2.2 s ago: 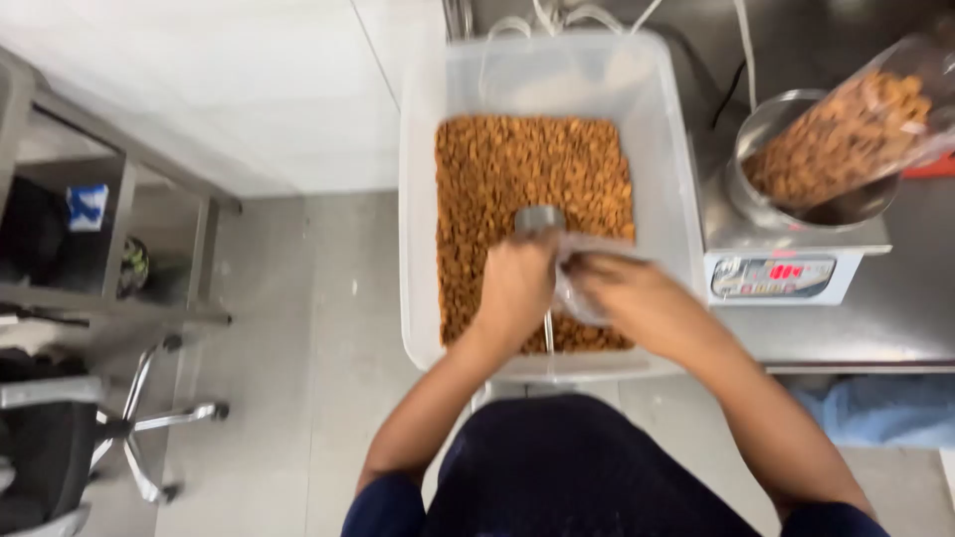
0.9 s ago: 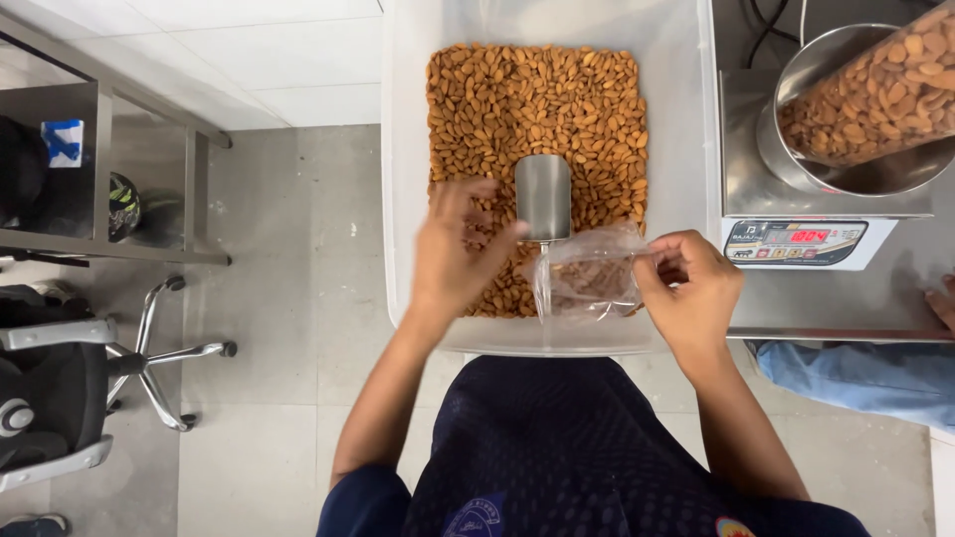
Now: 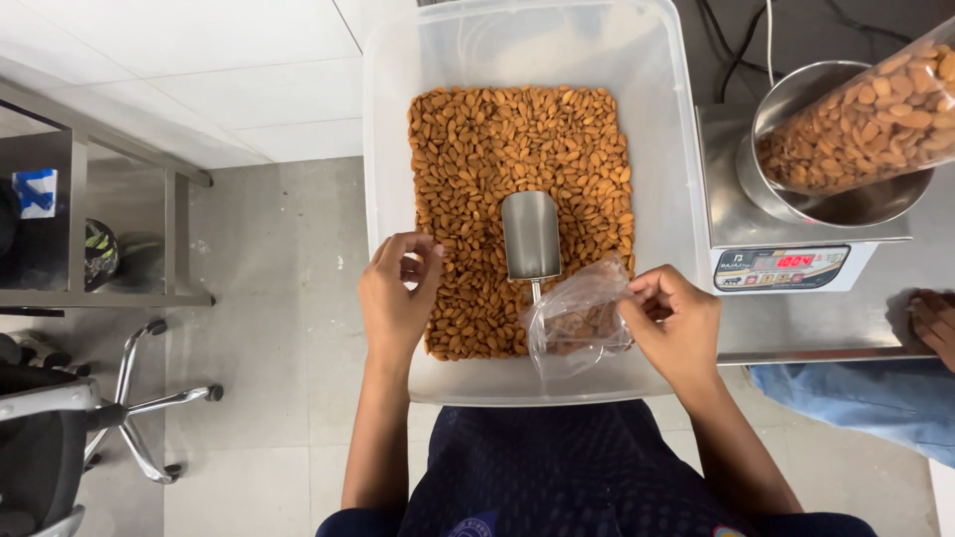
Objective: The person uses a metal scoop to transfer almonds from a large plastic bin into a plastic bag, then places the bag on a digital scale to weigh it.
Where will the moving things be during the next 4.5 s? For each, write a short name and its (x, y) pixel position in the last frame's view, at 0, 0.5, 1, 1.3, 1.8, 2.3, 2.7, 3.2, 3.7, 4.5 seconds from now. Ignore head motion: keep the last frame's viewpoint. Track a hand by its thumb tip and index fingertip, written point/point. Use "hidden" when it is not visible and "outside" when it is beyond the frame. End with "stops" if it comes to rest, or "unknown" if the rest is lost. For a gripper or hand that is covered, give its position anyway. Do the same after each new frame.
clear plastic bag: (579, 319) (578, 320) (576, 321) (573, 323) (568, 314) (852, 167) (838, 176) (809, 179) stops
metal scoop: (531, 239) (531, 239) (531, 239) (531, 239) (531, 239) (531, 239) (531, 239) (531, 239) (528, 225) (551, 252)
left hand: (440, 248)/(429, 242) (440, 250)/(432, 241) (440, 251)/(431, 244) (437, 250)/(429, 244) (436, 249)/(428, 247) (439, 248)/(431, 246) (440, 250)/(432, 248) (434, 252)/(431, 246) (424, 239)/(413, 226) (422, 245)/(392, 220)
right hand: (625, 295)/(634, 290) (623, 300)/(631, 291) (621, 301)/(626, 293) (618, 300)/(624, 290) (626, 283)/(638, 277) outside (917, 194)/(944, 195) (563, 312)/(593, 304) (524, 296)/(562, 298) (577, 263)/(602, 300)

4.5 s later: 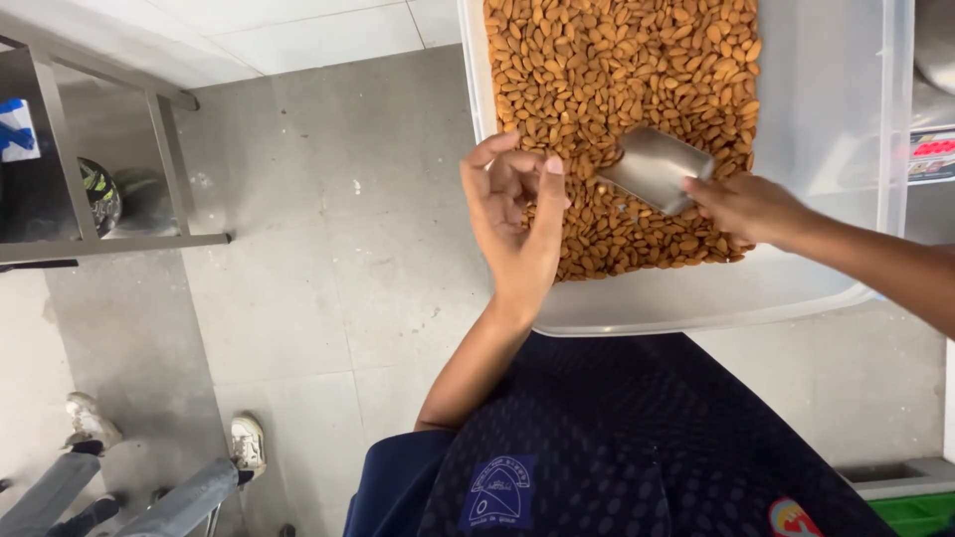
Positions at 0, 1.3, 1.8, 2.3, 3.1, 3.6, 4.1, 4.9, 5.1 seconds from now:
metal scoop: (657, 172) (704, 117) outside outside outside outside outside outside outside
left hand: (560, 166)/(523, 135) (540, 163)/(508, 146) (548, 160)/(535, 153) (811, 145)/(788, 133) outside outside unknown
right hand: (688, 183)/(713, 225) (766, 169)/(768, 224) outside outside outside outside outside outside outside

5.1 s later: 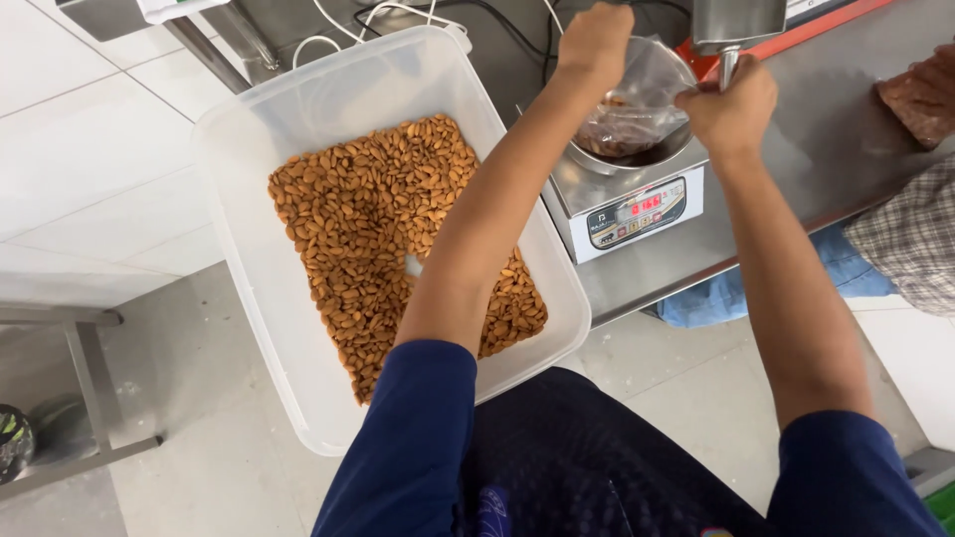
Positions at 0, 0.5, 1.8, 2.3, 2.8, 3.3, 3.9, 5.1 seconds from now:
clear plastic bag: (639, 101) (636, 112) (594, 126) stops
metal scoop: (737, 24) (753, 24) (418, 259) (371, 236) (366, 237) (403, 223) (693, 134) (683, 135)
left hand: (606, 46)/(617, 32) (618, 65)/(631, 47) (308, 375)/(250, 352) (333, 382)/(255, 372) (329, 382)/(250, 371) (320, 386)/(246, 373) (316, 389)/(241, 376) (320, 344)/(262, 317)
right hand: (680, 96)/(717, 79) (698, 74)/(736, 50) (442, 262)/(468, 279) (377, 244)/(401, 264) (406, 256)/(416, 278) (459, 255)/(467, 281) (740, 189)/(737, 226) (726, 176)/(723, 216)

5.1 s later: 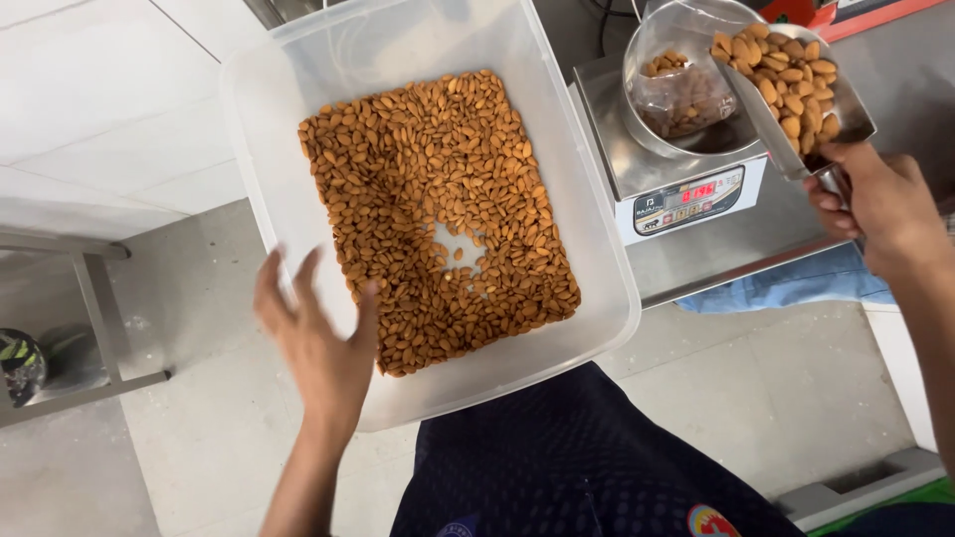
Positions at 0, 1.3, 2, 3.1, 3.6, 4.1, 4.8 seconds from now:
metal scoop: (791, 94) (812, 88) (788, 30) outside (470, 229) (406, 184) (398, 181)
left hand: (381, 286)/(324, 251) (680, 32)/(700, 19) (692, 26)/outside (650, 42)/outside (332, 328)/(268, 302) (350, 352)/(277, 334) (346, 346)/(274, 328)
right hand: (833, 143)/(819, 188) (867, 125)/(854, 168) (815, 41)/(870, 51) (795, 3)/(810, 17) (495, 230)/(514, 262) (433, 198)/(455, 225) (444, 210)/(457, 236)

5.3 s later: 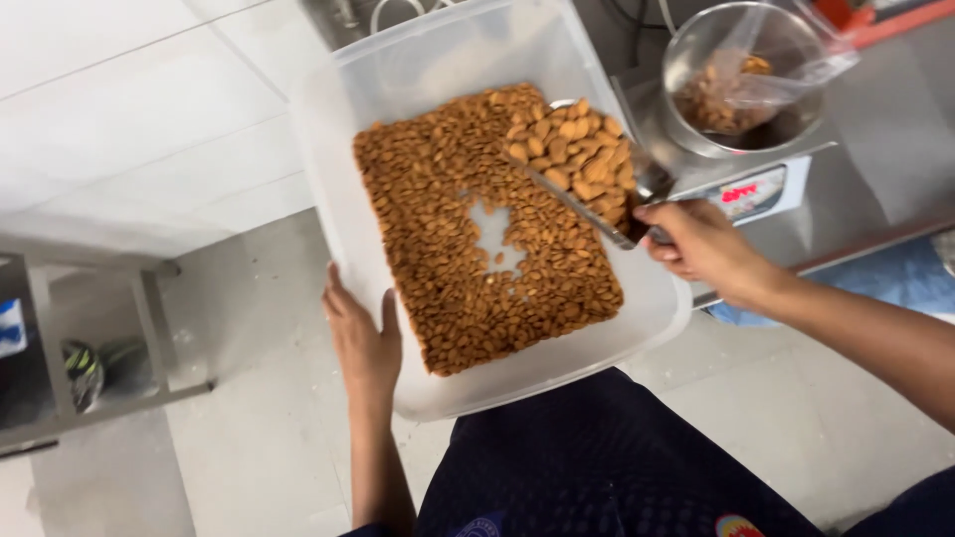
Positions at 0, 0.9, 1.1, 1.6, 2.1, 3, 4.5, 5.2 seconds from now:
clear plastic bag: (754, 75) (754, 75) (754, 75) (754, 75) (754, 75) (734, 58) (751, 93) (751, 93)
metal scoop: (585, 166) (864, 100) (842, 98) (851, 92) hidden hidden (532, 176) (517, 173)
left hand: (388, 289)/(330, 266) (386, 294)/(327, 268) (385, 295)/(327, 268) (390, 294)/(330, 268) (446, 236)/(399, 207) unknown
right hand: (646, 212)/(654, 246) (911, 149)/(899, 194) (897, 141)/(887, 186) (915, 105)/(925, 156) unknown

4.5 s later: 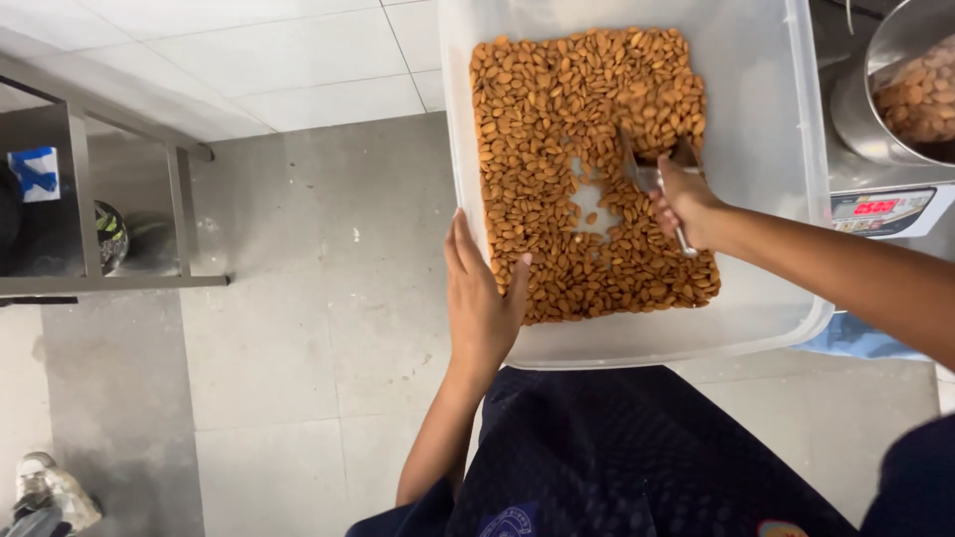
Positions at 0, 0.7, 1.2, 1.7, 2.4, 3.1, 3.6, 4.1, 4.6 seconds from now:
metal scoop: (661, 137) (662, 127) (709, 170) (915, 164) outside outside outside outside outside
left hand: (527, 256)/(457, 214) (523, 257)/(455, 215) (516, 260)/(453, 219) (509, 265)/(450, 223) stops
right hand: (662, 163)/(656, 200) (671, 172)/(665, 199) (751, 233)/(746, 264) (938, 252)/(943, 294) outside outside outside outside outside

